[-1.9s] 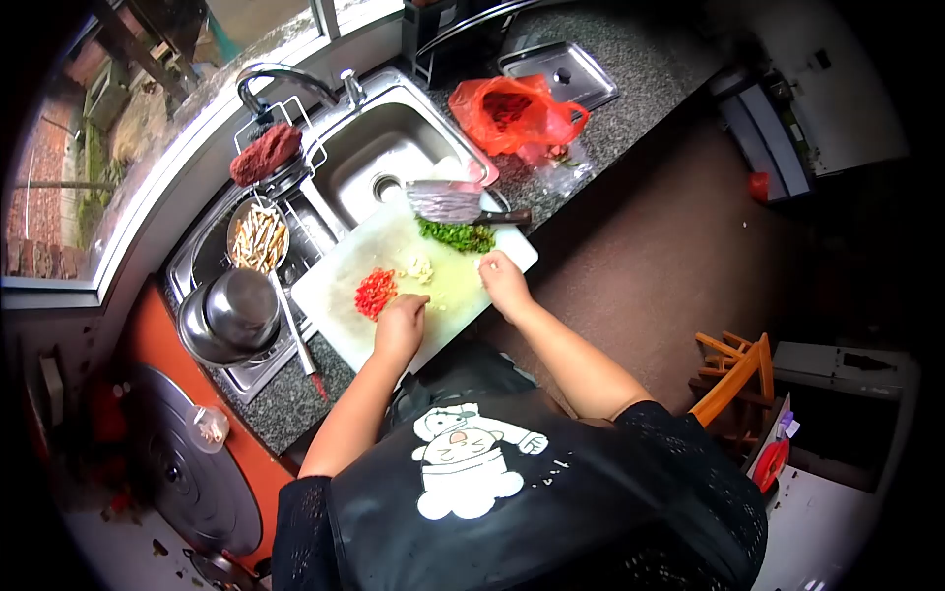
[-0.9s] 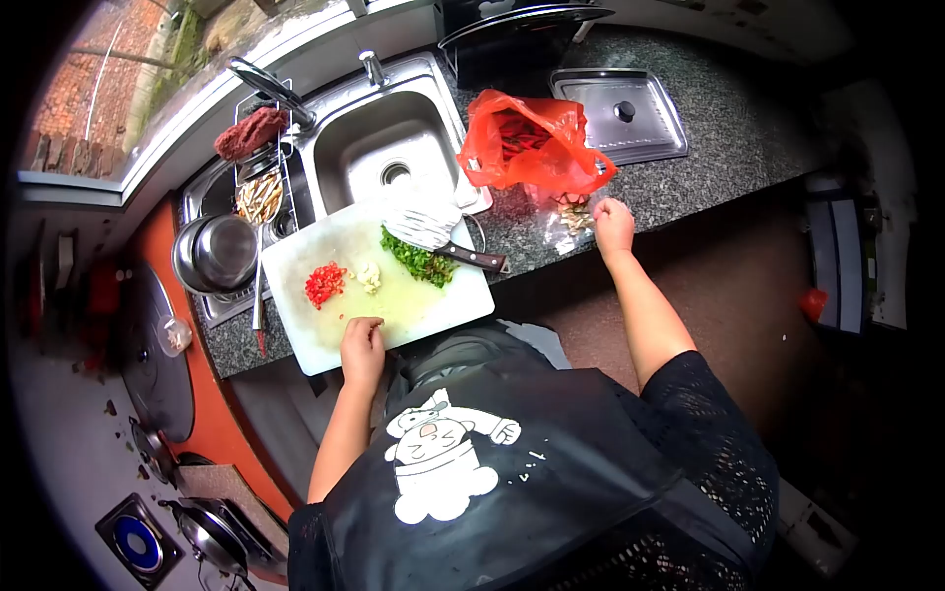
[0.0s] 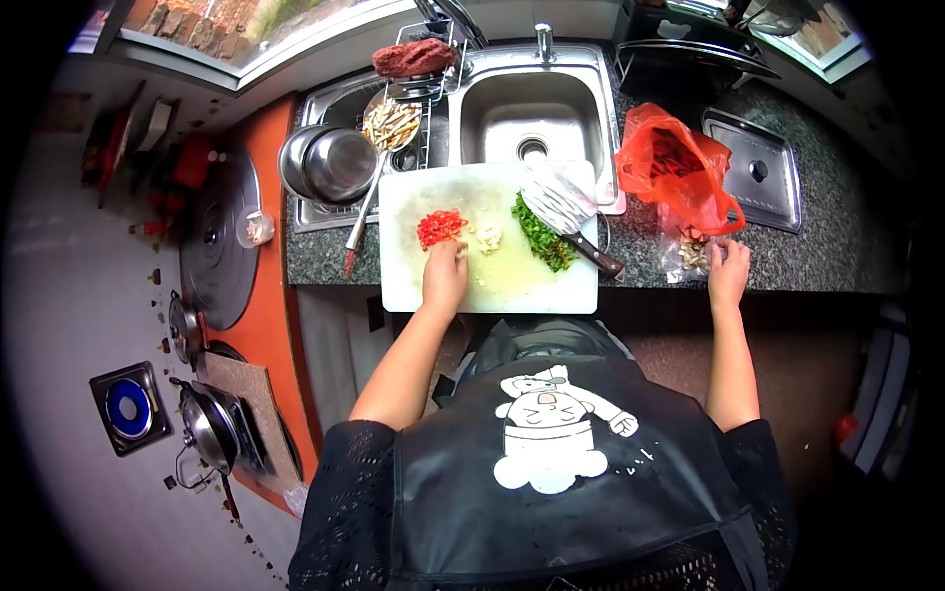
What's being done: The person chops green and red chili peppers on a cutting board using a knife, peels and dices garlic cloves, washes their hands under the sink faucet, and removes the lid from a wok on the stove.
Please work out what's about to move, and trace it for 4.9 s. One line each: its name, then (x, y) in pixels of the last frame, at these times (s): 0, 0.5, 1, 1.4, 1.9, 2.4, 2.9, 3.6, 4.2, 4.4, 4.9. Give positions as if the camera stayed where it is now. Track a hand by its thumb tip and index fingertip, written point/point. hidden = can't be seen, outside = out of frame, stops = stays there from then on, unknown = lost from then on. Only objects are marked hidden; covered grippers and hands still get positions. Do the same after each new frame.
cleaver with dark handle: (565, 216) (564, 209) (531, 220) (508, 260) (507, 268) (503, 262) (500, 267) (505, 272) (510, 270) (505, 276) (503, 285)
peeled garlic cloves: (487, 236) (484, 247) (481, 257) stops
left hand: (464, 259)/(462, 246) (496, 248)/(496, 232) (472, 284)/(462, 249) (488, 269)/(477, 246) (478, 261)/(475, 254) (473, 262)/(472, 257) (468, 261)/(467, 258) (462, 265)/(453, 247) (473, 268)/(469, 253) (468, 271)/(464, 261) (448, 262)/(447, 252)
right hand: (718, 243)/(724, 243) (597, 259)/(587, 235) (546, 256)/(562, 254) (522, 291)/(539, 289) (521, 300)/(537, 293) (522, 292)/(537, 288) (518, 295)/(533, 292) (522, 306)/(538, 302) (526, 302)/(542, 299) (524, 308)/(540, 304) (526, 317)/(540, 311)

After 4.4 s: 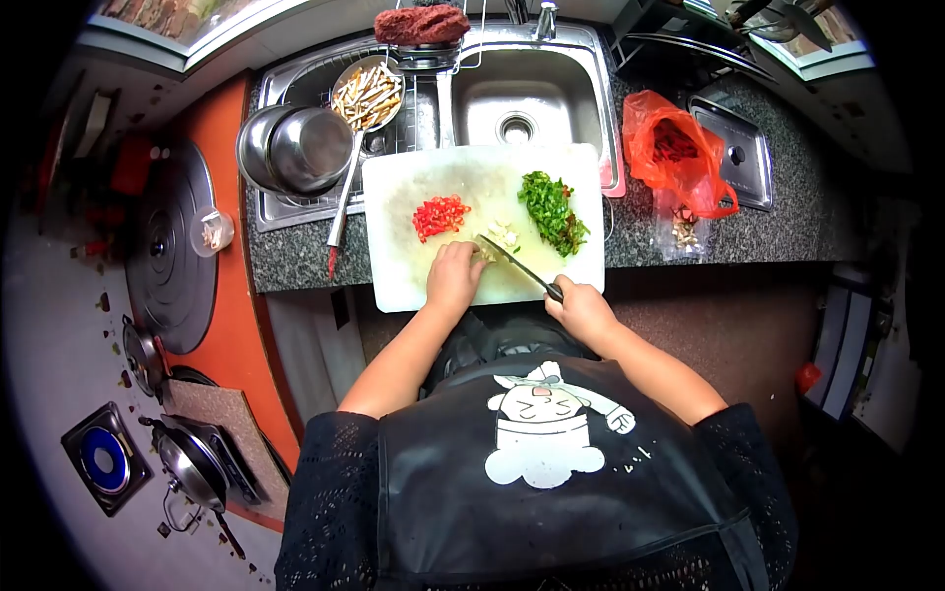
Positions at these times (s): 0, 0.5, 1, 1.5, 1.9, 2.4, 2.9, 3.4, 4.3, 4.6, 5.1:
cleaver with dark handle: (521, 266) (519, 275) (531, 264) (539, 259) (539, 263) (550, 259) (543, 251) (536, 246) (501, 152) (491, 172) (501, 168)
left hand: (479, 263)/(475, 253) (456, 255)/(455, 244) (470, 252)/(470, 241) (477, 249)/(477, 240) (490, 238)/(486, 232) (518, 248)/(515, 241) (484, 239)/(479, 236) (469, 251)/(465, 248) (434, 276)/(429, 274) (453, 287)/(448, 281) (638, 260)/(630, 267)
right hand: (548, 299)/(562, 293) (550, 308)/(562, 300) (556, 300)/(568, 294) (564, 293)/(576, 293) (564, 297)/(577, 302) (570, 291)/(575, 299) (564, 283)/(568, 289) (559, 283)/(564, 289) (543, 170)/(544, 146) (525, 180)/(524, 160) (652, 267)/(652, 267)

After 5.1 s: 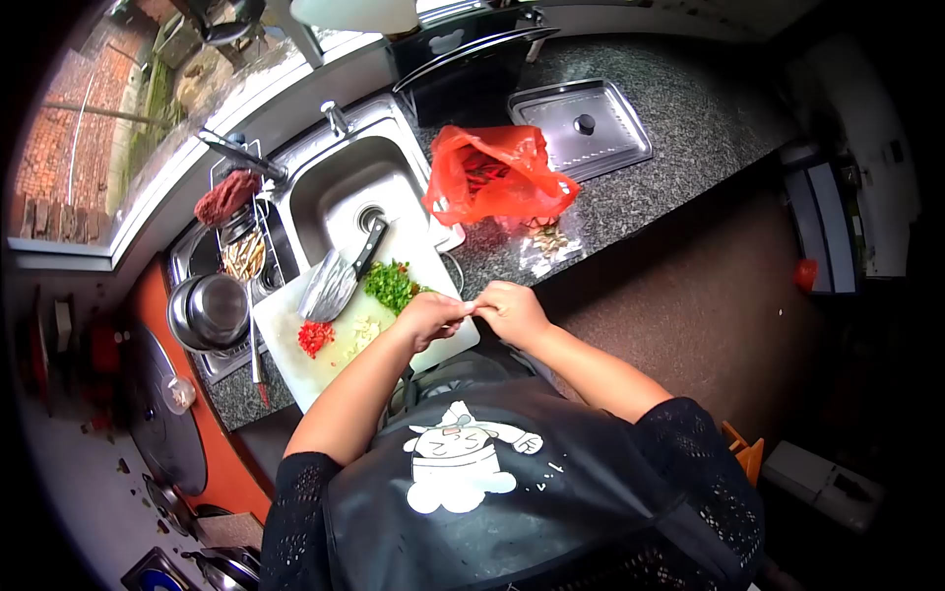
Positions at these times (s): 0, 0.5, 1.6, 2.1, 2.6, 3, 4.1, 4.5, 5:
left hand: (469, 305)/(468, 313) (403, 274)/(409, 269) (262, 218)/(260, 212) (337, 180)/(350, 185) (344, 189)/(354, 201) (351, 181)/(349, 184) (236, 213)/(243, 186) (270, 203)/(270, 190) (280, 261)/(276, 252)
right hand: (476, 309)/(479, 308) (549, 238)/(567, 235) (333, 196)/(330, 200) (342, 180)/(328, 198) (317, 189)/(305, 196) (348, 177)/(331, 194) (347, 177)/(338, 177) (352, 159)/(355, 162) (317, 138)/(308, 132)

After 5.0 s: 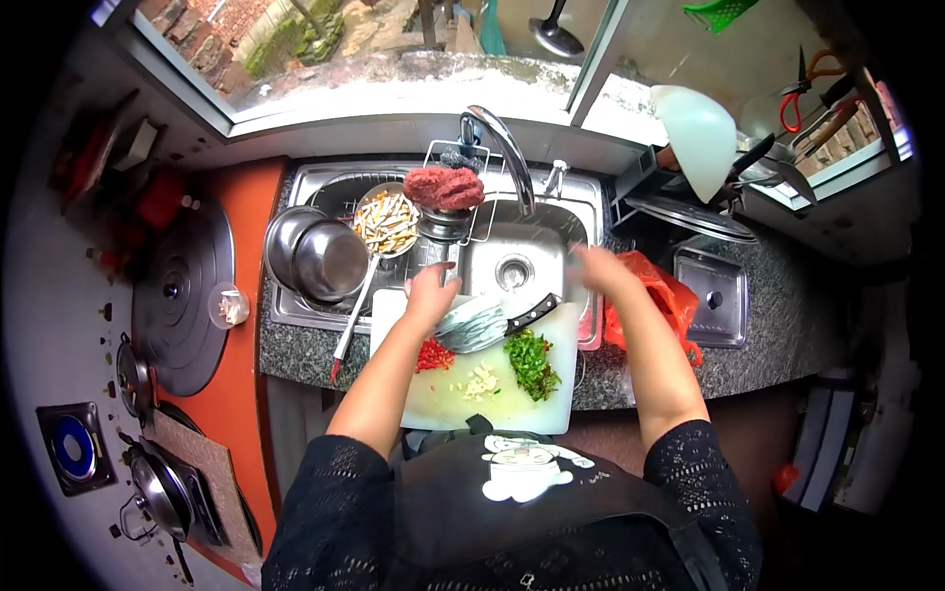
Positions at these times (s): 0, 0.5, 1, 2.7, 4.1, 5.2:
steel wok lid: (155, 493) (155, 493) (155, 493) (155, 493) (123, 451) (194, 464)
left hand: (459, 281)/(453, 267) (538, 299)/(547, 284) (482, 491)/(476, 488) outside outside (196, 558)/(200, 555)
right hand: (588, 222)/(580, 207) (629, 315)/(626, 286) (617, 383)/(617, 366) (306, 552)/(300, 537) (104, 445)/(93, 432) (193, 449)/(186, 433)

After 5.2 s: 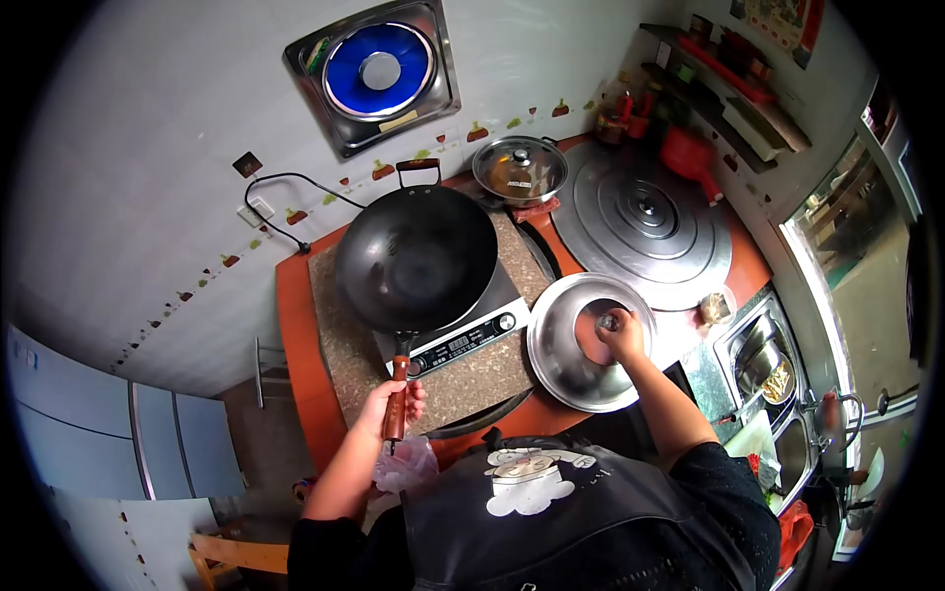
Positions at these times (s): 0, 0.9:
left hand: (404, 382)/(417, 388) (438, 384)/(431, 388)
right hand: (602, 331)/(612, 314) (474, 388)/(472, 378)

